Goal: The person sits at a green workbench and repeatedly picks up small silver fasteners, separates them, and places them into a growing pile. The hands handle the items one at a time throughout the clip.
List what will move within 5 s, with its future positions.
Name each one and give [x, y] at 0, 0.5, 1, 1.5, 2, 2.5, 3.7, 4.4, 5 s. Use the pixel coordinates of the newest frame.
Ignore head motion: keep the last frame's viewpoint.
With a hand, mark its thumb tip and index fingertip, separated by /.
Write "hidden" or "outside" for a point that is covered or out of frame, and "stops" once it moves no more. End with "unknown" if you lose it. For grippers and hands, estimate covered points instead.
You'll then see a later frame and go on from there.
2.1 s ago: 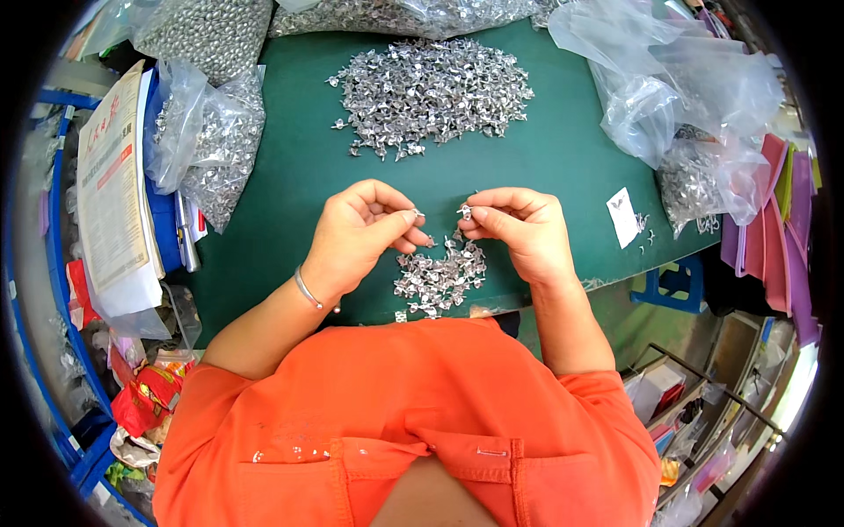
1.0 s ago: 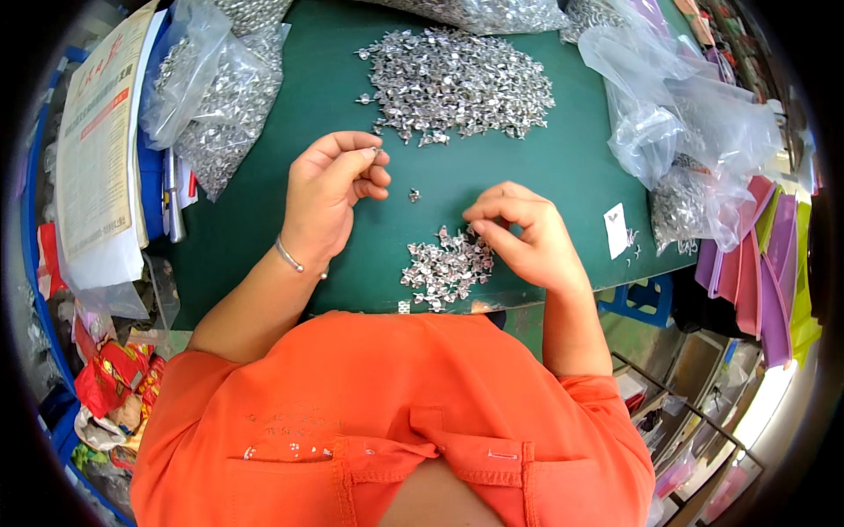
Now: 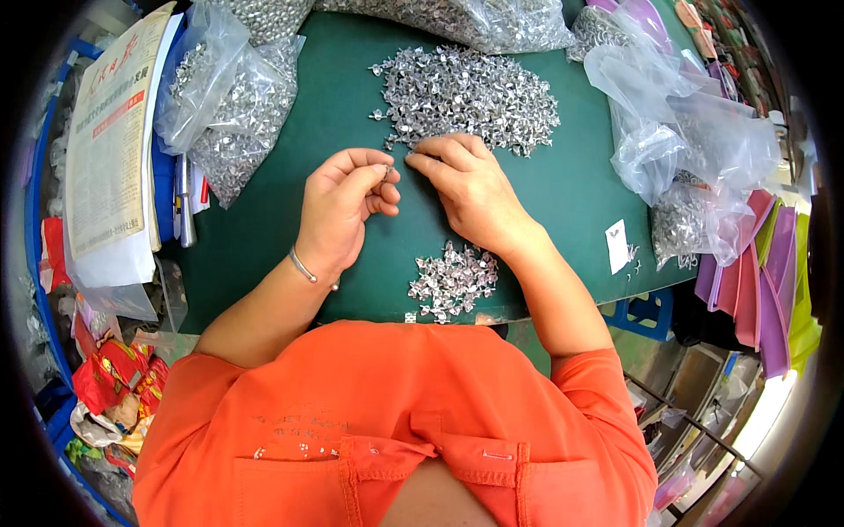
small bunch of silver fasteners: [389, 169] [391, 175] [391, 176] [414, 237] [391, 214] stops
small silver fastener: hidden hidden hidden [479, 193] [476, 201] [473, 212] hidden hidden hidden
small silver fastener: hidden [449, 186] [449, 186] [449, 186] [449, 186] [449, 186] [449, 186] [443, 190] [465, 195]
left hand: [376, 167]/[387, 162] [377, 171]/[391, 167] [377, 171]/[391, 167] [411, 203]/[429, 218] [395, 186]/[412, 198] [394, 184]/[411, 197] stops
right hand: [444, 184]/[421, 166] [498, 184]/[493, 171] [481, 199]/[483, 189] [490, 194]/[489, 183] [513, 191]/[513, 185] [478, 215]/[479, 208] [478, 200]/[477, 190] [453, 197]/[457, 184] [495, 178]/[490, 170]

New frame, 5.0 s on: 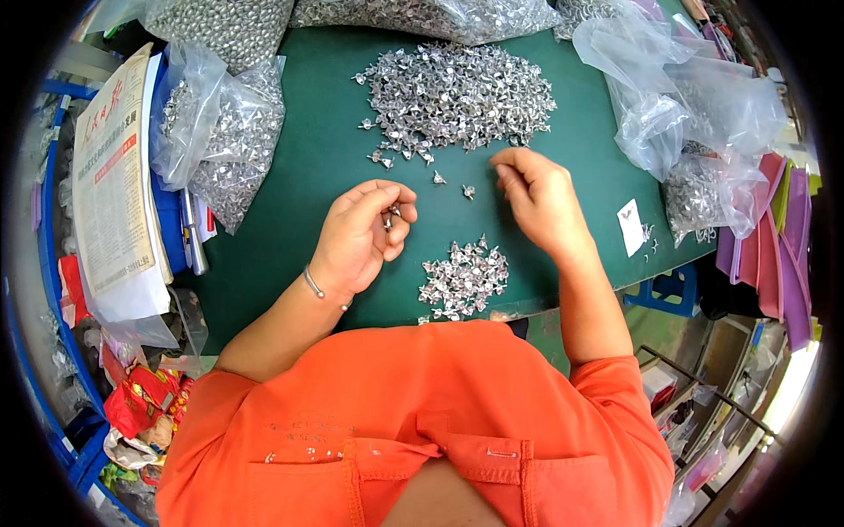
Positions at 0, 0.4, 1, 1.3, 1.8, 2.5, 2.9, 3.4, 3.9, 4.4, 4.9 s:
small bunch of silver fasteners: [390, 216] [390, 214] [387, 212] [379, 206] [378, 201] [342, 184] [366, 197] [366, 197] [366, 197] [403, 225] [389, 218]
small silver fastener: [438, 178] [438, 178] [438, 178] [430, 192] [451, 191] hidden hidden hidden hidden hidden hidden
small silver fastener: hidden hidden hidden hidden hidden hidden [451, 192] [470, 171] [469, 192] [455, 207] hidden
small silver fastener: hidden hidden hidden hidden hidden hidden hidden [464, 181] [464, 181] [464, 181] [468, 199]
left hand: [388, 187]/[408, 196] [386, 186]/[409, 196] [384, 183]/[405, 191] [375, 177]/[395, 183] [373, 174]/[392, 179] [331, 159]/[350, 160] [357, 171]/[379, 175] [356, 170]/[378, 174] [353, 170]/[375, 175] [393, 183]/[426, 202] [387, 182]/[409, 200]
right hand: [496, 172]/[492, 165] [489, 187]/[488, 178] [473, 225]/[472, 217] [441, 199]/[437, 188] [466, 178]/[457, 168] [443, 198]/[421, 192] [461, 198]/[460, 185] [481, 189]/[478, 178] [503, 179]/[500, 171] [468, 211]/[467, 205] [474, 193]/[472, 180]

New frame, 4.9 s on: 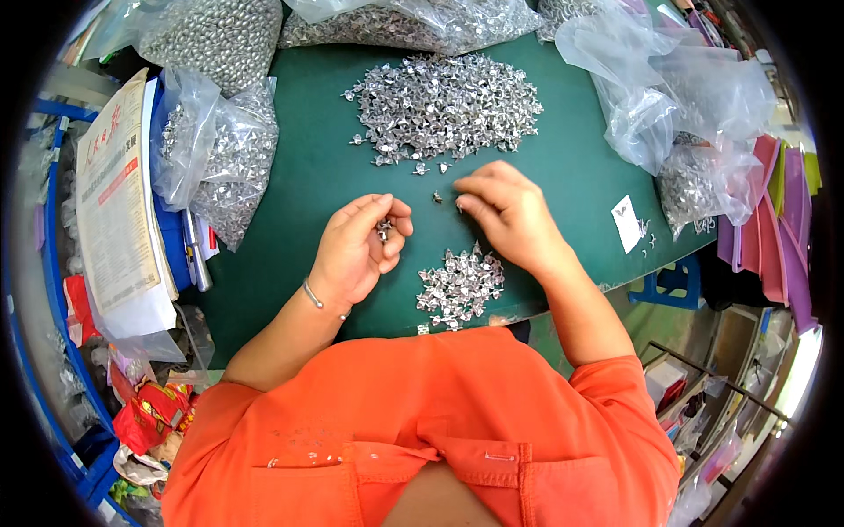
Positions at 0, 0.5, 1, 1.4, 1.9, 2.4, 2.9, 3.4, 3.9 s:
small silver fastener: [437, 196] [437, 196] [432, 200] [443, 238] stops
small silver fastener: [443, 167] [443, 167] [443, 167] [443, 167] [446, 180] [449, 193] [463, 207] [463, 207] [469, 251]
right hand: [466, 201]/[463, 188] [471, 204]/[470, 197] [439, 210]/[436, 192] [475, 182]/[466, 175] [445, 188]/[421, 172] [457, 196]/[457, 185] [489, 195]/[476, 188] [500, 186]/[492, 176] [478, 245]/[478, 241]

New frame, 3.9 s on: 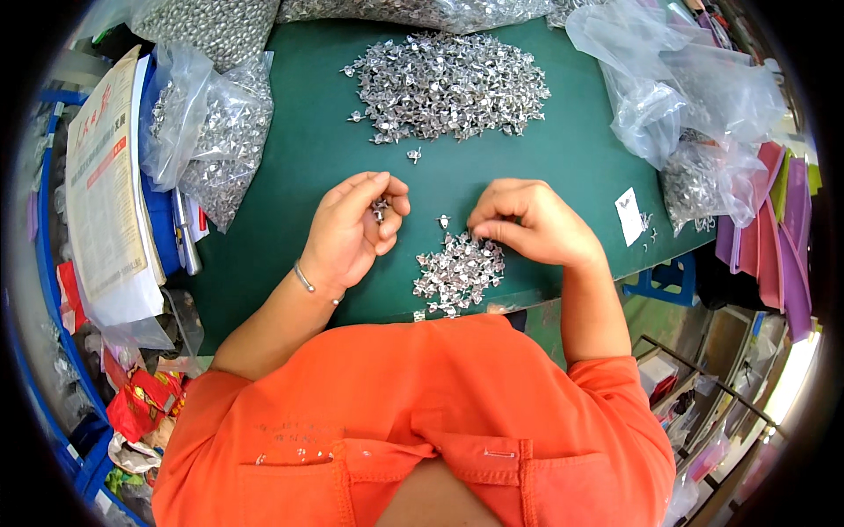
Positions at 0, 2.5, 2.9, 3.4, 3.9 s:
small bunch of silver fasteners: [380, 208] [376, 203] [376, 204] [357, 199] [358, 199]
small silver fastener: [414, 155] [427, 177] [441, 169] hidden hidden
left hand: [376, 172]/[399, 190] [372, 169]/[396, 184] [373, 170]/[396, 184] [342, 158]/[361, 179] [344, 159]/[364, 179]
right hand: [479, 230]/[480, 226] [437, 172]/[433, 162] [467, 154]/[458, 145] [390, 158]/[363, 139] [512, 160]/[502, 147]

